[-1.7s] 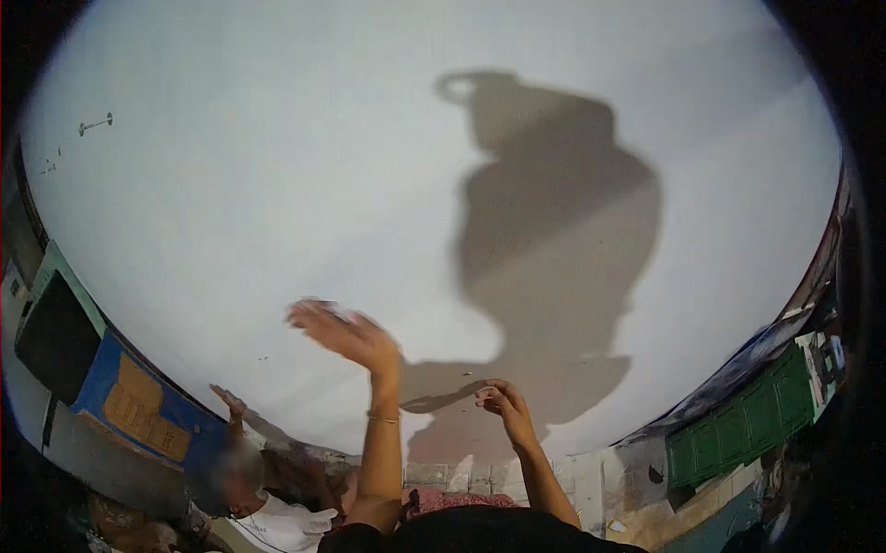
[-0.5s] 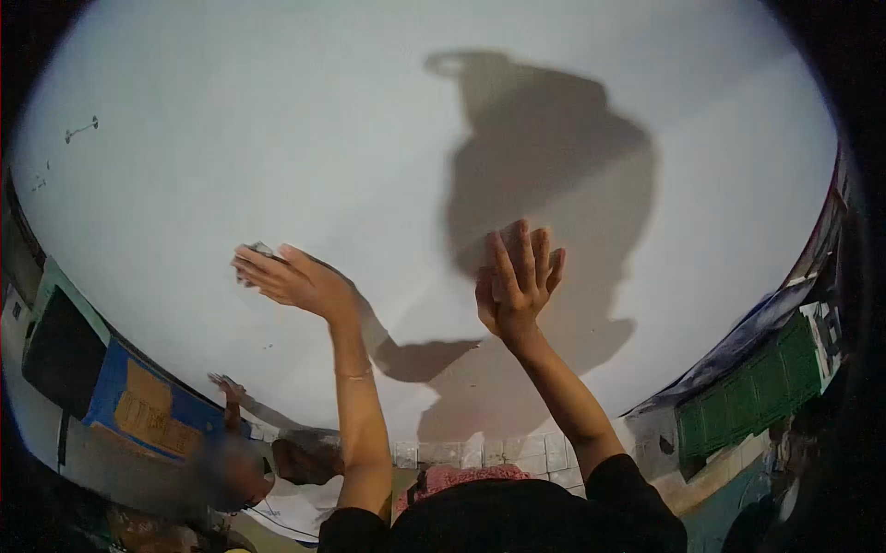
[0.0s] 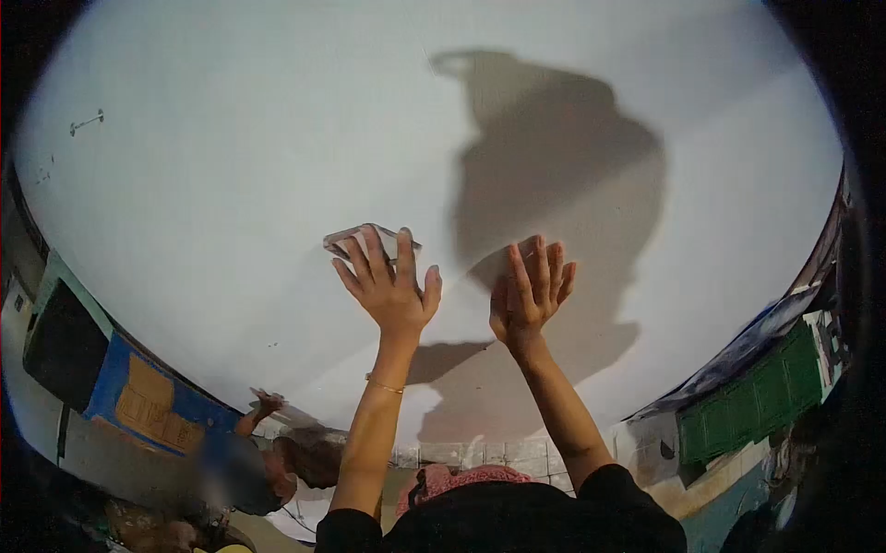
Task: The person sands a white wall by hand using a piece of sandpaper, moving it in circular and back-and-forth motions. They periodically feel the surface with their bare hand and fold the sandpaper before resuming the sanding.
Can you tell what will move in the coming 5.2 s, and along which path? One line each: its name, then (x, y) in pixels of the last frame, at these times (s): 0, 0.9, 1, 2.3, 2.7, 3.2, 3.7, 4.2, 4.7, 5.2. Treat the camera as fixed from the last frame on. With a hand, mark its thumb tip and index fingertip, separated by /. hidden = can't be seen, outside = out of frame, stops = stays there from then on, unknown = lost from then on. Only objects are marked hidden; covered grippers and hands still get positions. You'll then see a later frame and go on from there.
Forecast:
folded gray sandpaper: (368, 242) (303, 252) (283, 268) (398, 356) (432, 363) (441, 401) (444, 414) (488, 410) (464, 407) (455, 412)
left hand: (408, 259)/(365, 231) (360, 257)/(308, 241) (322, 260)/(274, 257) (419, 373)/(420, 356) (460, 377)/(450, 362) (464, 409)/(457, 404) (450, 419)/(428, 423) (431, 413)/(425, 407) (426, 413)/(419, 406) (426, 413)/(418, 408)
right hand: (506, 276)/(508, 247) (501, 285)/(496, 259) (495, 287)/(491, 260) (450, 374)/(467, 347) (495, 412)/(519, 394) (475, 428)/(479, 418) (435, 434)/(436, 414) (463, 415)/(473, 406) (452, 415)/(455, 409) (447, 420)/(445, 415)

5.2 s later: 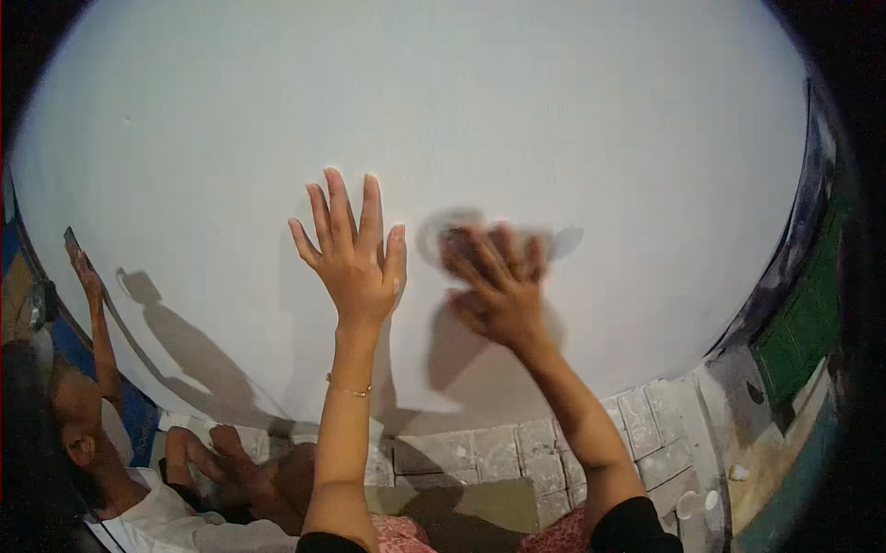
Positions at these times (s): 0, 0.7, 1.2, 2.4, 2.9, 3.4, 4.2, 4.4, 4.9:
folded gray sandpaper: (473, 249) (529, 208) (530, 204) (507, 200) (518, 204) (589, 185) (619, 192) (546, 204) (444, 238)
left hand: (388, 226)/(360, 177) (379, 232)/(375, 187) (361, 235)/(364, 189) (377, 229)/(370, 190) (391, 222)/(386, 182) (422, 222)/(410, 179) (436, 232)/(427, 189) (431, 232)/(429, 185) (383, 239)/(379, 189)
right hand: (453, 293)/(447, 250) (497, 249)/(499, 211) (493, 256)/(500, 211) (482, 254)/(487, 218) (487, 262)/(494, 220) (561, 224)/(579, 184) (589, 218)/(612, 182) (512, 254)/(518, 216) (458, 293)/(441, 259)

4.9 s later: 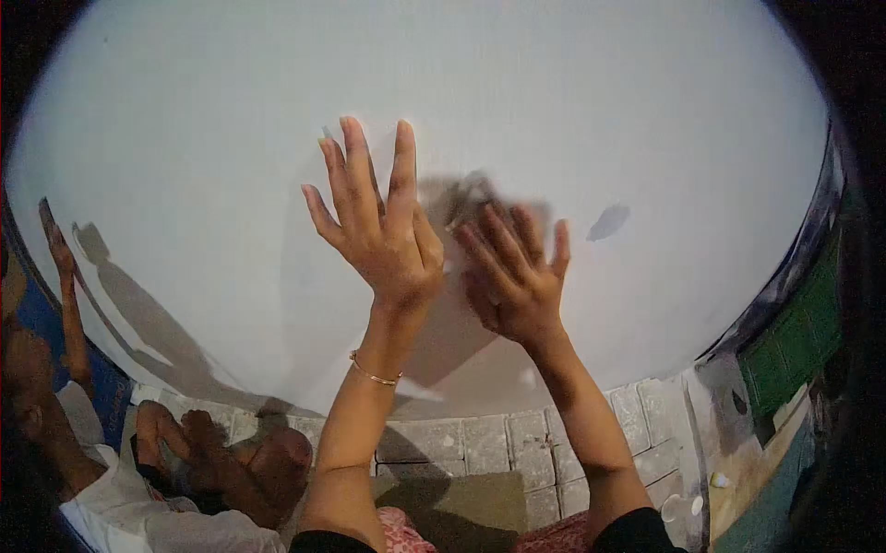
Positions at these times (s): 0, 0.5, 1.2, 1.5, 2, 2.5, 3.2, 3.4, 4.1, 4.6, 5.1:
folded gray sandpaper: (473, 203) (481, 220) (686, 201) (633, 196) (628, 161) (663, 165) (554, 175) (612, 175) (606, 207) (518, 188) (441, 186)
left hand: (403, 196)/(408, 127) (416, 198)/(418, 142) (433, 204)/(430, 146) (440, 203)/(433, 143) (423, 209)/(418, 150) (394, 204)/(385, 148) (384, 194)/(375, 140) (365, 190)/(354, 135) (486, 229)/(463, 131) (457, 269)/(420, 126) (439, 271)/(386, 130)
right hand: (482, 272)/(469, 229) (487, 281)/(486, 234) (648, 219)/(685, 194) (582, 243)/(615, 200) (574, 217)/(605, 164) (581, 198)/(627, 156) (501, 243)/(529, 192) (566, 228)/(594, 183) (545, 253)/(587, 208) (491, 262)/(500, 204) (453, 260)/(444, 206)

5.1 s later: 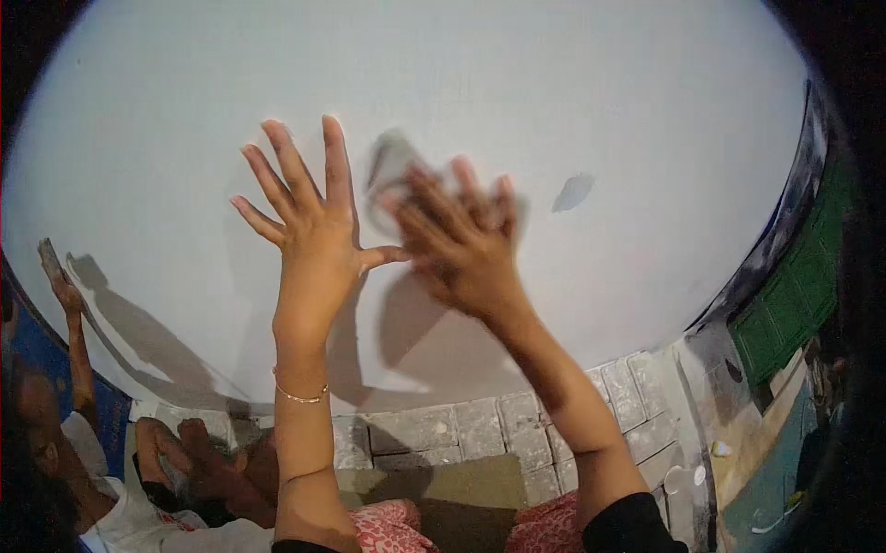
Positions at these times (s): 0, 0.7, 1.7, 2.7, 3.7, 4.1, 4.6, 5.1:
folded gray sandpaper: (399, 170) (618, 133) (381, 161) (319, 220) (213, 185) (225, 196) (367, 212) (391, 230)
left hand: (405, 254)/(337, 120) (393, 258)/(333, 131) (254, 176)/(195, 146) (310, 187)/(245, 144) (245, 158)/(182, 144) (276, 171)/(211, 136) (412, 229)/(398, 173) (431, 247)/(431, 198)
right hand: (418, 242)/(402, 188) (553, 162)/(598, 120) (379, 237)/(353, 191) (382, 273)/(349, 244) (491, 221)/(507, 168) (478, 233)/(496, 178) (475, 226)/(495, 172) (473, 223)/(492, 170)

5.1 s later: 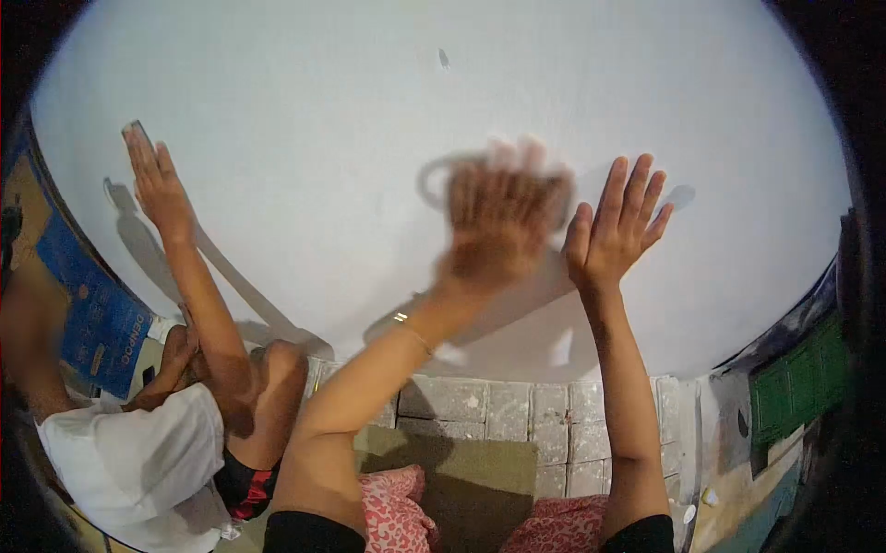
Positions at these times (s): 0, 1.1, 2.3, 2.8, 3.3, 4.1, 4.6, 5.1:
folded gray sandpaper: (509, 187) (492, 168) (474, 254) (463, 207) (479, 227) (469, 40) (596, 105) (565, 148)
left hand: (544, 214)/(558, 165) (527, 198)/(524, 140) (482, 259)/(506, 238) (494, 236)/(509, 196) (504, 257)/(523, 224) (525, 61)/outside (617, 160)/(652, 117) (602, 219)/(604, 130)
right hand: (588, 200)/(619, 156) (602, 197)/(613, 158) (610, 215)/(611, 174) (612, 216)/(613, 172) (610, 217)/(613, 173) (613, 215)/(615, 174) (608, 221)/(606, 183) (587, 219)/(593, 184)

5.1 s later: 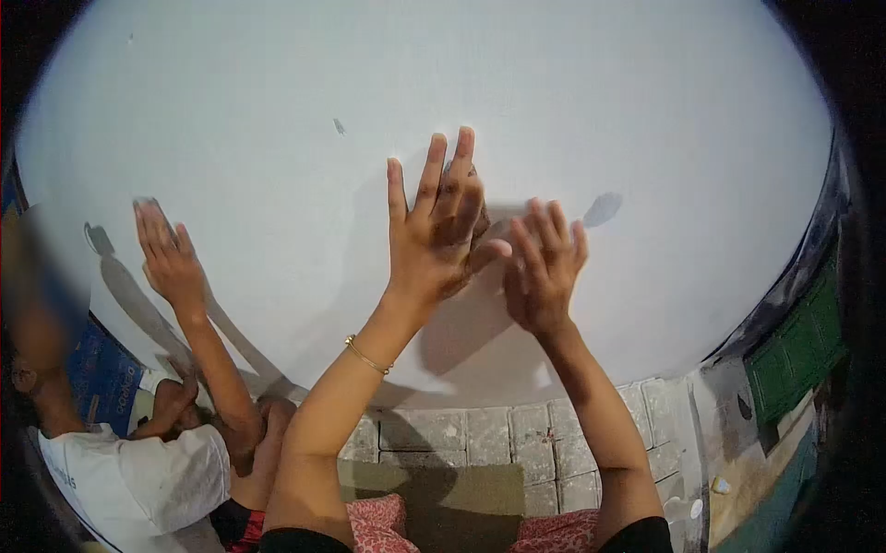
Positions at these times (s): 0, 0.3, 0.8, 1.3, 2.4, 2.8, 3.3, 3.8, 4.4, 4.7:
folded gray sandpaper: (458, 194) (464, 198) (471, 197) (477, 214) (473, 216) (468, 219) (474, 216) (509, 182) (479, 141) (480, 137)
left hand: (512, 254)/(489, 169) (511, 274)/(482, 179) (444, 204)/(426, 158) (467, 220)/(446, 202) (446, 194)/(433, 184) (438, 191)/(434, 190) (469, 219)/(449, 187) (477, 185)/(462, 185) (448, 204)/(430, 133) (413, 250)/(423, 173)
right hand: (512, 251)/(510, 217) (461, 258)/(464, 210) (479, 241)/(474, 206) (519, 222)/(521, 200) (505, 225)/(525, 196) (498, 242)/(509, 219) (505, 231)/(518, 217) (480, 236)/(485, 210) (440, 218)/(457, 142) (453, 233)/(457, 135)

